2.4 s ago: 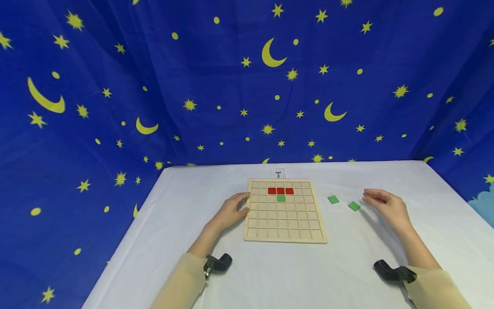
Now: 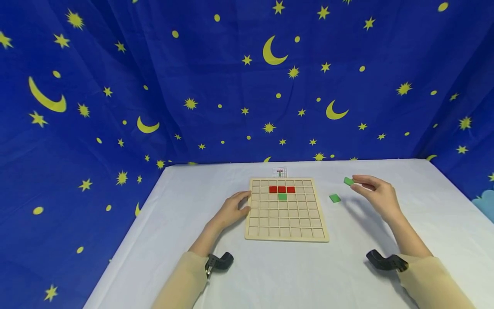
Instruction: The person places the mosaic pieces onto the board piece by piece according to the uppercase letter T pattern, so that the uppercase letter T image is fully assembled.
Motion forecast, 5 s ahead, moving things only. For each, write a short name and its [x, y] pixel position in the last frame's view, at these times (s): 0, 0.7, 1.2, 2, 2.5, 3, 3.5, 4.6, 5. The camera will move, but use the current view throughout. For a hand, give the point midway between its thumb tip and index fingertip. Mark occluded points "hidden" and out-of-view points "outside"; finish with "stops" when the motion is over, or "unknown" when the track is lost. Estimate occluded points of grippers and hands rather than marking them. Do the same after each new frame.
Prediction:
green square tile: [349, 181] [313, 180] [296, 182] [286, 188] [283, 196] [283, 204] stops
right hand: [351, 181] [315, 179] [297, 180] [287, 187] [285, 196] [283, 203] [283, 203] [309, 181] [335, 184]

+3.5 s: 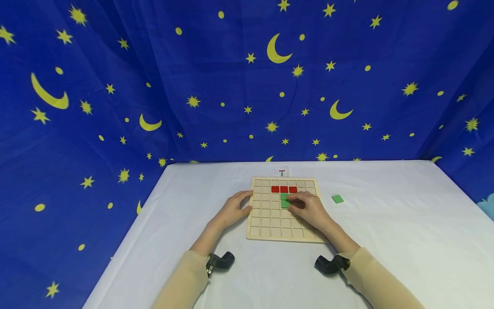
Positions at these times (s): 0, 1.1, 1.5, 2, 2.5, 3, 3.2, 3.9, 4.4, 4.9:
green square tile: [337, 198] [337, 198] [337, 198] [337, 198] [337, 200] [337, 199] [337, 195] [324, 185] [296, 192] [289, 202]
right hand: [285, 204] [311, 181] [338, 185] [339, 194] [338, 198] [339, 197] [339, 193] [325, 184] [298, 191] [290, 204]

